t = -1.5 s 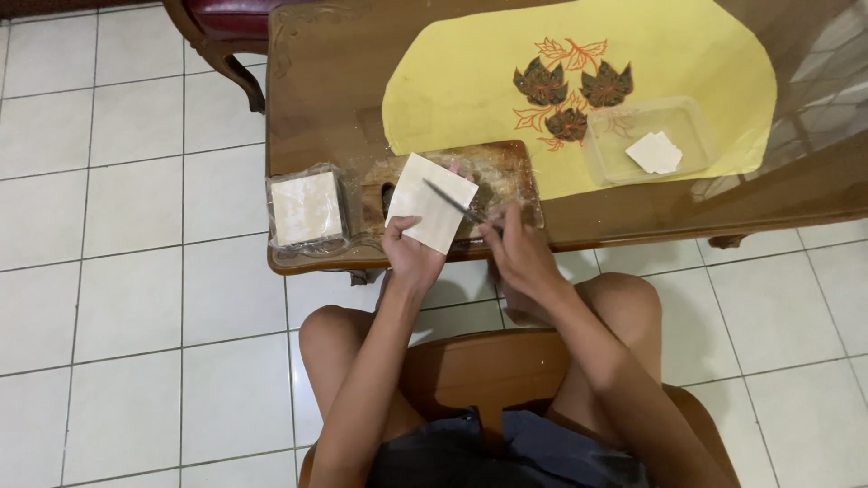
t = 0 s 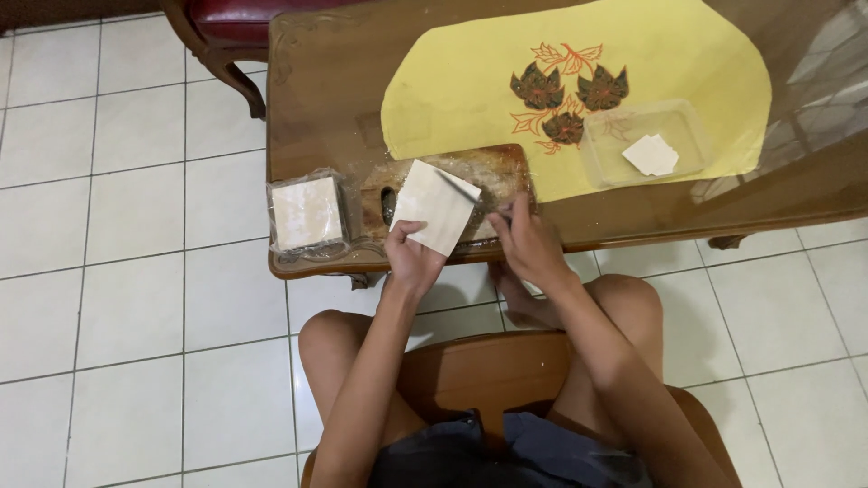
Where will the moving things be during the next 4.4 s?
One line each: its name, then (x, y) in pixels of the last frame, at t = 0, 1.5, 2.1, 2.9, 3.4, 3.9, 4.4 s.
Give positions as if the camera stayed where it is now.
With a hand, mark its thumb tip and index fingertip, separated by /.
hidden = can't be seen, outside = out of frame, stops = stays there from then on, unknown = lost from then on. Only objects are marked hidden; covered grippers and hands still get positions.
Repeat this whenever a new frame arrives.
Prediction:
dark-bladed kitchen knife: (473, 199) (498, 196) (471, 202) (459, 214) (458, 214) (442, 226) (452, 203)
left hand: (419, 222)/(436, 194) (428, 218)/(450, 178) (425, 221)/(445, 177) (422, 213)/(442, 189) (423, 221)/(442, 199) (419, 216)/(436, 193) (415, 213)/(431, 187)
right hand: (487, 215)/(502, 210) (510, 203)/(487, 218) (486, 216)/(501, 206) (472, 230)/(487, 221) (468, 229)/(487, 217) (459, 239)/(465, 210) (462, 217)/(477, 194)

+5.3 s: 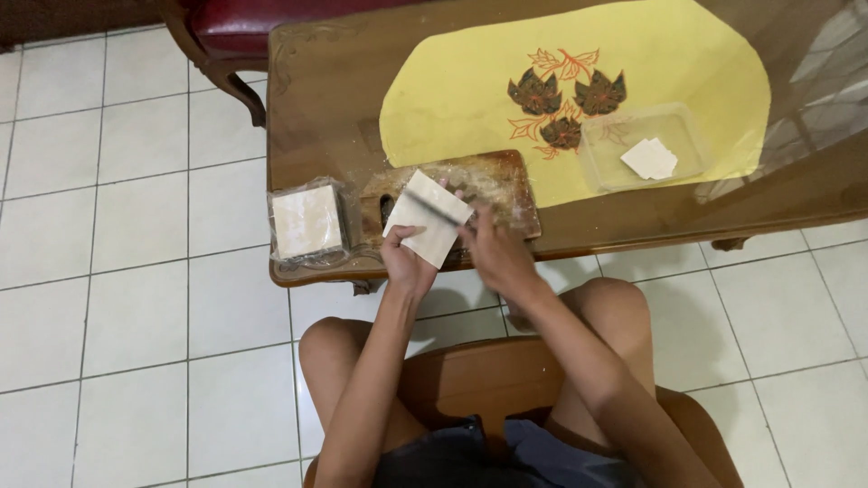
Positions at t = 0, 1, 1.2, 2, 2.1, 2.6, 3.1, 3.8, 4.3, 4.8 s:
left hand: (417, 225)/(429, 199) (415, 227)/(431, 205) (416, 223)/(434, 200) (415, 226)/(430, 201) (414, 228)/(432, 200) (417, 223)/(435, 198) (419, 229)/(434, 204) (418, 227)/(435, 205) (422, 234)/(437, 217) (423, 234)/(438, 218)
right hand: (455, 227)/(470, 208) (455, 236)/(468, 216) (466, 225)/(477, 206) (458, 232)/(470, 211) (471, 219)/(483, 200) (451, 240)/(463, 219) (464, 220)/(476, 202) (465, 219)/(479, 203) (458, 230)/(468, 215) (460, 233)/(470, 218)

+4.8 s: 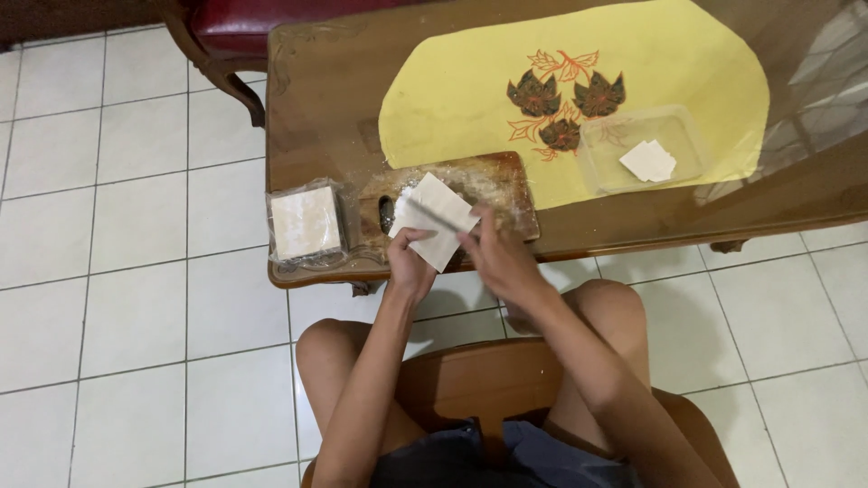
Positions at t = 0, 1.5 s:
dark-bladed kitchen knife: (448, 225) (459, 207)
right hand: (460, 234)/(470, 219) (469, 216)/(482, 203)

